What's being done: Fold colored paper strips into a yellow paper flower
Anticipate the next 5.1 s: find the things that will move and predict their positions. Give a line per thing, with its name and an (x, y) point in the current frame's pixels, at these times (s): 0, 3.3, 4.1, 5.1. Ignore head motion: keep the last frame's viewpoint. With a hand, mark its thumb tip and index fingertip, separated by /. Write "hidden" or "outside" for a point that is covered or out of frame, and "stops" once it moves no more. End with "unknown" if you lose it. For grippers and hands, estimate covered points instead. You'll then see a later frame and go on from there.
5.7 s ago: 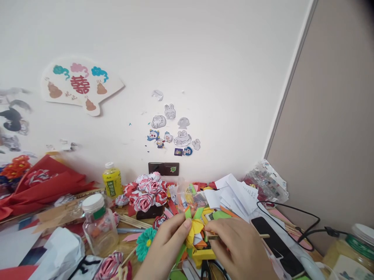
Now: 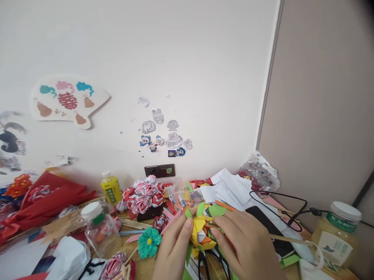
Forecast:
thin wooden stick: (257, 234) (248, 239) (228, 239) (255, 242)
right hand: (219, 225)/(213, 227) (216, 234)/(213, 238) (211, 233)/(215, 246) (212, 229)/(214, 239)

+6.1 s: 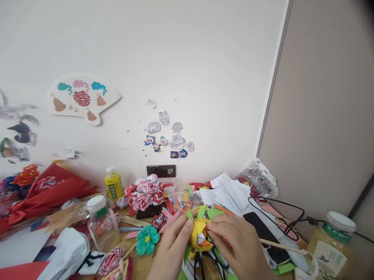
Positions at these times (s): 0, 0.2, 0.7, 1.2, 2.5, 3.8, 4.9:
yellow paper flower with green and orange strips: (200, 229) (200, 230) (199, 227) (199, 226) (196, 224) (200, 222) (201, 219)
thin wooden stick: (251, 239) (252, 241) (244, 236) (242, 235) (242, 238) (252, 240) (238, 239)
left hand: (193, 218)/(194, 213) (195, 217)/(197, 213) (193, 215)/(195, 212) (196, 216)/(200, 218) (189, 215)/(191, 211) (193, 214)/(194, 203) (201, 223)/(198, 205)
right hand: (213, 231)/(207, 231) (213, 230)/(209, 236) (213, 228)/(212, 230) (212, 227)/(209, 231) (217, 235)/(203, 220) (218, 227)/(212, 230) (216, 227)/(210, 220)

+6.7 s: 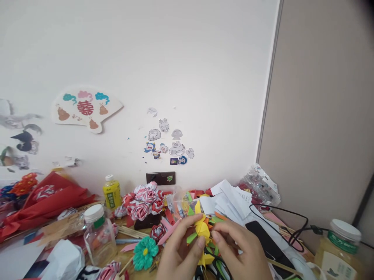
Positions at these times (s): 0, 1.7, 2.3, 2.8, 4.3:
yellow paper flower with green and orange strips: (203, 230) (206, 244) (221, 260) (216, 252) outside
thin wooden stick: (255, 256) (259, 278) outside outside outside
left hand: (206, 234)/(203, 218) (208, 254)/(207, 226) (229, 278)/(217, 239) (227, 268)/(209, 228) outside/(225, 271)
right hand: (215, 232)/(212, 237) (221, 254)/(216, 257) (249, 277)/outside outside/(222, 253) outside

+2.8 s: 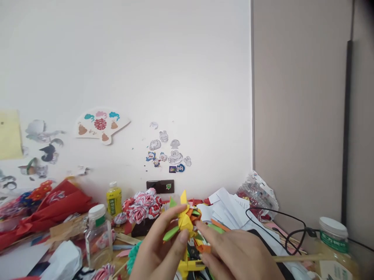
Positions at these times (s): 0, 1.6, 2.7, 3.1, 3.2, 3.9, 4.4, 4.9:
yellow paper flower with green and orange strips: (188, 222) (184, 246) (191, 245) (193, 245) (192, 246) (192, 249) stops
thin wooden stick: (270, 259) (263, 275) (209, 256) (207, 253) (207, 254) (208, 263) stops
left hand: (192, 229)/(186, 208) (178, 258)/(187, 226) (188, 241)/(197, 217) (190, 242)/(198, 216) (189, 242)/(198, 216) (190, 247)/(198, 225) (188, 249)/(196, 226) (188, 250)/(197, 228)
right hand: (205, 252)/(194, 225) (208, 256)/(202, 249) (207, 253)/(208, 260) (208, 248)/(210, 262) (207, 251)/(210, 263) (211, 264)/(214, 275) (207, 261)/(208, 275) (206, 268)/(212, 276)

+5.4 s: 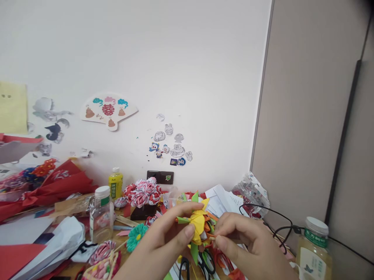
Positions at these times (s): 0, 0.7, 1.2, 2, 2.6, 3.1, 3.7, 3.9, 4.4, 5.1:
yellow paper flower with green and orange strips: (200, 225) (198, 220) (191, 209) (196, 215) (196, 218) (196, 221) (196, 221) (198, 226) stops
thin wooden stick: (212, 236) (251, 235) (249, 232) (220, 227) (221, 236) (227, 247) (227, 249) (230, 249) (228, 244) (228, 242)
left hand: (198, 224)/(201, 209) (201, 219)/(202, 203) (191, 204)/(192, 193) (196, 210)/(197, 196) (196, 215)/(198, 203) (195, 217)/(198, 205) (195, 218)/(199, 207) (197, 223)/(201, 212) (196, 221)/(199, 208) (198, 223)/(202, 212)
right hand: (213, 237)/(216, 248) (215, 226)/(213, 238) (213, 223)/(202, 216) (217, 225)/(207, 226) (226, 229)/(210, 230) (225, 231)/(209, 232) (216, 232)/(209, 234) (221, 233)/(214, 243) (223, 231)/(218, 245) (214, 242)/(212, 248)

